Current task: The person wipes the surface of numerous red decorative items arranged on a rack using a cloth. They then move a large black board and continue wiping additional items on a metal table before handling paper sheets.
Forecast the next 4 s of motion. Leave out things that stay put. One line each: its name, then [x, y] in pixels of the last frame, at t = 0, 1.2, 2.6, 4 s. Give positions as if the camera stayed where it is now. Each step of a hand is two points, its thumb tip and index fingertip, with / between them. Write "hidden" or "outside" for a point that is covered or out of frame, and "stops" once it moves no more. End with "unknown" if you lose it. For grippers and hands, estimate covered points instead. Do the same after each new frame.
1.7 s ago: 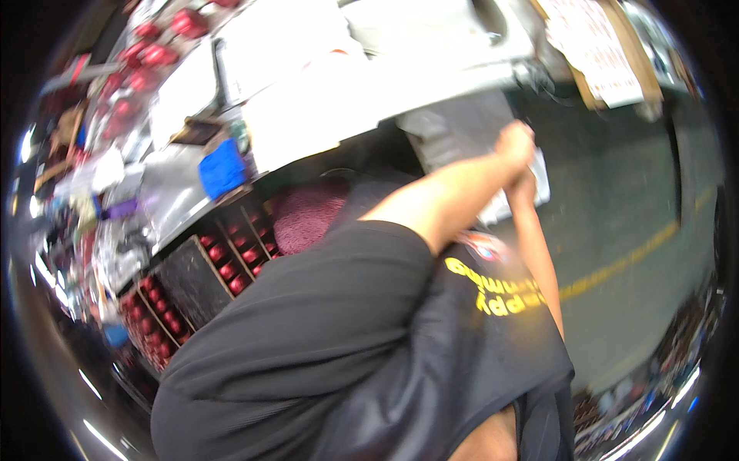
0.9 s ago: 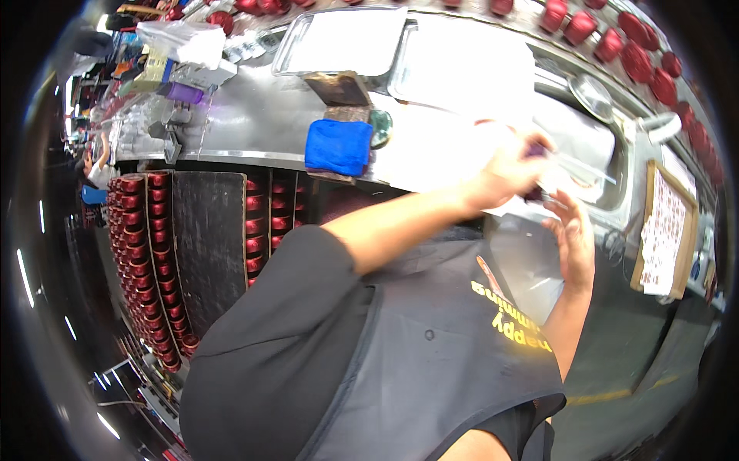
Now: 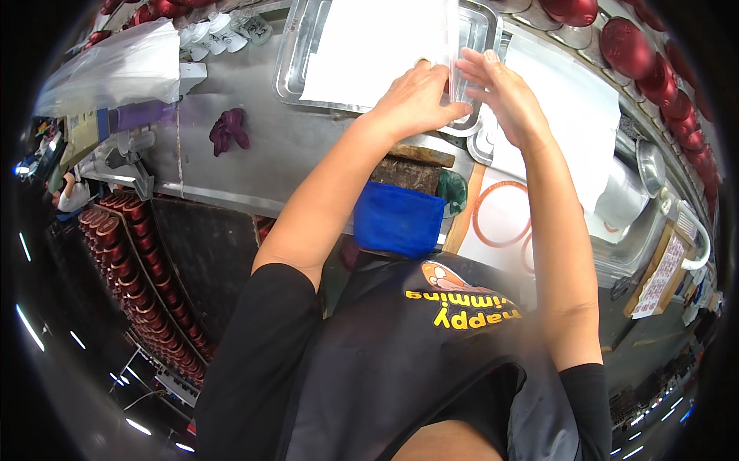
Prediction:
plain white cover sheet: [379, 48] [404, 46] [408, 43] [413, 75]
left hand: [461, 109]/[442, 90] [452, 119]/[449, 112] [457, 117]/[453, 107] [362, 35]/[380, 28]
right hand: [483, 55]/[465, 55] [473, 112]/[483, 73] [481, 107]/[485, 79] [488, 118]/[488, 103]

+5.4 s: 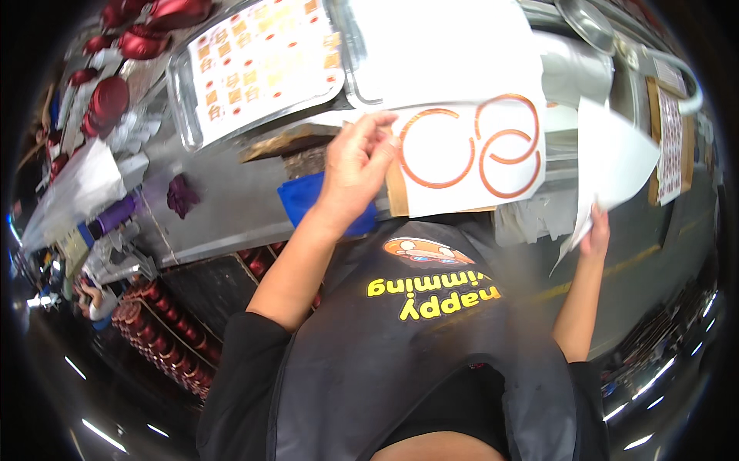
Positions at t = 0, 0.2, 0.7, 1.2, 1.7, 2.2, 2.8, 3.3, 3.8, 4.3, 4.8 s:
plain white cover sheet: [612, 161] [579, 228] [580, 208] stops
stack of red ring decal sheets: [460, 101] [460, 101] [460, 101] [463, 98] [474, 104] [483, 99] [491, 95] [518, 67] outside [161, 87] [208, 187]
left hand: [391, 146]/[389, 126] [422, 167]/[419, 152] [384, 63]/[355, 49] [389, 82]/[357, 70] [391, 110]/[384, 80] [385, 110]/[387, 94] [393, 100]/[393, 78] [394, 41]/[387, 24] outside [149, 118]/[143, 99] [183, 234]/[181, 229]
right hand: [590, 203]/[590, 187] [572, 253]/[573, 245] [577, 159]/[578, 144] [533, 102]/[527, 99] [547, 104]/[540, 100] [566, 104]/[560, 98] [568, 102]/[563, 92] [603, 88]/[612, 59] unknown

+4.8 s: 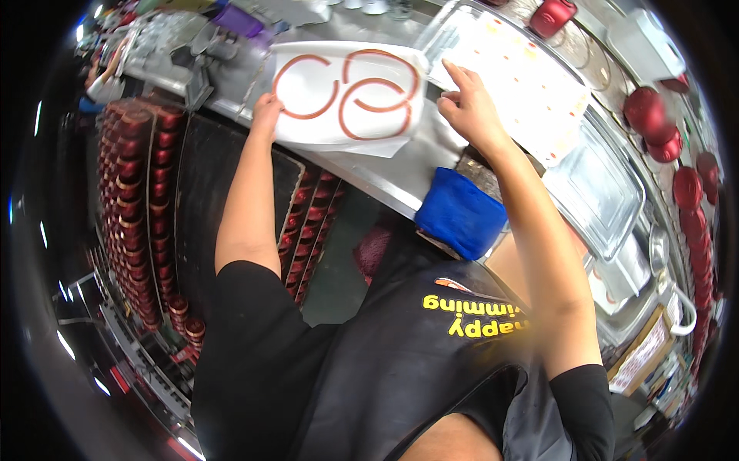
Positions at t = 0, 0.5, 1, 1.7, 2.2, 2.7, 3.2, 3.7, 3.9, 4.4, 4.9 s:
stack of red ring decal sheets: [346, 96] [363, 98] [504, 143] stops
wet bundle of white decal sheets: [620, 274] [620, 274] [620, 274] [638, 277] [638, 273] [641, 275] [648, 292] [645, 295] [641, 294] [635, 292] [641, 304]
left hand: [280, 103]/[281, 97] [339, 59]/[322, 41] [624, 216]/[635, 197] [596, 198]/[599, 188] [582, 191]/[583, 183] [579, 192]/[582, 188] [566, 211]/[570, 207] [546, 230]/[552, 224] [554, 223]/[562, 217] [550, 201]/[558, 182] [441, 209]/[455, 198]
right hand: [446, 98]/[447, 60] [607, 295]/[607, 293] [599, 287]/[595, 284] [602, 274]/[593, 270] [603, 264]/[600, 259] [604, 268]/[601, 265] [614, 284]/[612, 279] [631, 301]/[630, 298] [635, 307]/[634, 305] [651, 314]/[649, 311] [663, 320]/[661, 324]

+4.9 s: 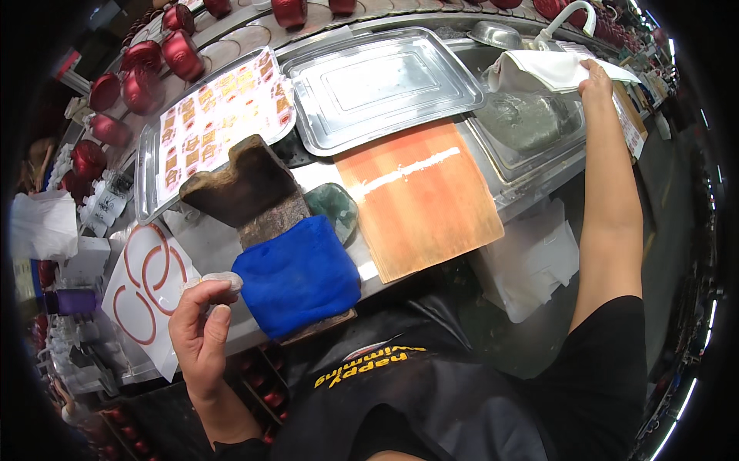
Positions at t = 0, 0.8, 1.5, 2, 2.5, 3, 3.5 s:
wet bundle of white decal sheets: [552, 70] [556, 64] [531, 48] [488, 73] [444, 95] [461, 118] [468, 129]
orange wooden board: [418, 198] [416, 198] [437, 194] [455, 227] stops
left hand: [225, 309]/[226, 282] [408, 294]/[427, 261] [440, 257]/[443, 237] [449, 129]/[475, 64] [449, 80]/[453, 61] [459, 108]/[456, 106] [430, 194]/[444, 162]
right hand: [580, 55]/[584, 61] [596, 74]/[594, 58] [574, 44]/[574, 37] [490, 46]/[488, 44] [497, 37]/[473, 47] [450, 161]/[481, 105] [494, 156]/[504, 134]

